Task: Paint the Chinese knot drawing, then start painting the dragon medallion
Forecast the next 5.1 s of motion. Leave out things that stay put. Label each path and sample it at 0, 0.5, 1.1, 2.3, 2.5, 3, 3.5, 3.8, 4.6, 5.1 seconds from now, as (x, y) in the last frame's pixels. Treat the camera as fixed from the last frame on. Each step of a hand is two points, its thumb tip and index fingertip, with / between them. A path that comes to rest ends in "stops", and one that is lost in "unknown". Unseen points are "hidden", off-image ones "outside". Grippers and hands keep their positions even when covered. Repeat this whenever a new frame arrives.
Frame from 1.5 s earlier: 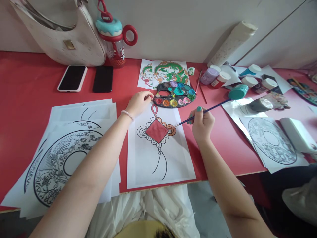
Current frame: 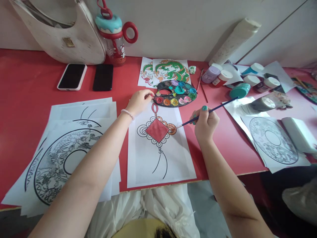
dark blue paintbrush: (207, 112) (206, 112) (206, 112) (207, 112) (207, 111) (204, 112) (202, 114) (206, 110) (194, 111) (194, 111)
right hand: (204, 106)/(196, 118) (202, 107)/(193, 118) (203, 107)/(194, 119) (204, 106)/(195, 118) (203, 105)/(195, 118) (205, 105)/(196, 117) (202, 106)/(194, 118) (201, 105)/(191, 108) (187, 107)/(181, 109) (187, 108)/(181, 108)

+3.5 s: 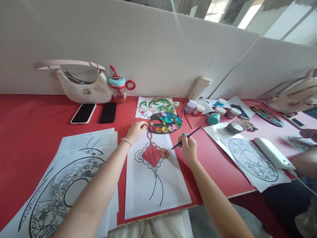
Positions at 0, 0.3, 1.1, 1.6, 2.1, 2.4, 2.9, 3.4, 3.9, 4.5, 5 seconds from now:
dark blue paintbrush: (185, 139) (188, 136) (180, 137) (179, 137) (184, 138) (189, 141) (163, 175) (161, 172) (166, 160) stops
right hand: (184, 133)/(181, 143) (183, 132)/(177, 135) (174, 134)/(170, 135) (174, 135)/(170, 135) (179, 135)/(175, 131) (177, 136)/(180, 137) (152, 162)/(154, 168) (153, 159)/(154, 163) (156, 149)/(158, 154) stops

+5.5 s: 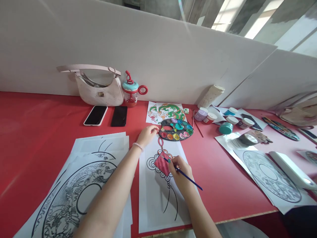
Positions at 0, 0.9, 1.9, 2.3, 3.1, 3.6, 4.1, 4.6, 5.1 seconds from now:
dark blue paintbrush: (182, 173) (183, 174) (191, 144) (187, 143) (185, 151) (184, 150) (184, 151) (184, 151) (187, 151)
right hand: (170, 161)/(173, 167) (172, 163)/(175, 169) (182, 139)/(185, 143) (180, 139)/(184, 143) (174, 144)/(180, 151) stops

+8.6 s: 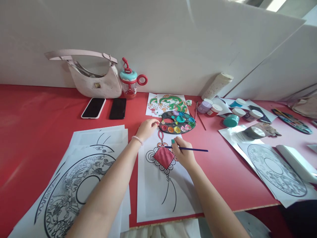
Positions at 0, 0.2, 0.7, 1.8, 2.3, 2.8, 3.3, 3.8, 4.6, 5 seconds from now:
dark blue paintbrush: (185, 148) (184, 148) (184, 148) (186, 148) (185, 148) (191, 141) (189, 140) (187, 147) (185, 149) (183, 149)
right hand: (173, 141)/(179, 148) (173, 141)/(178, 148) (173, 141)/(179, 148) (173, 141)/(180, 149) (172, 141)/(178, 149) (181, 134)/(183, 137) (181, 133)/(184, 138) (176, 140)/(178, 148) (172, 142)/(176, 150) (170, 142)/(176, 151)

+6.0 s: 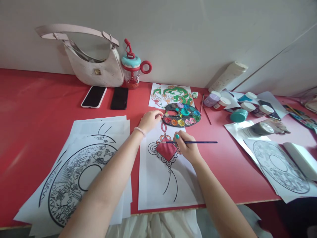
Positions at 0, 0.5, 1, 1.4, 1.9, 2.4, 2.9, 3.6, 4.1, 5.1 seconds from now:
dark blue paintbrush: (190, 142) (190, 142) (191, 142) (190, 141) (191, 142) (190, 142) (193, 141) (199, 139) (198, 133) (189, 145)
right hand: (176, 135)/(180, 144) (176, 135)/(180, 144) (177, 135)/(182, 144) (177, 133)/(181, 142) (176, 134)/(180, 143) (176, 134)/(181, 143) (178, 134)/(184, 143) (187, 129)/(186, 139) (187, 125)/(189, 129) (174, 137)/(178, 145)

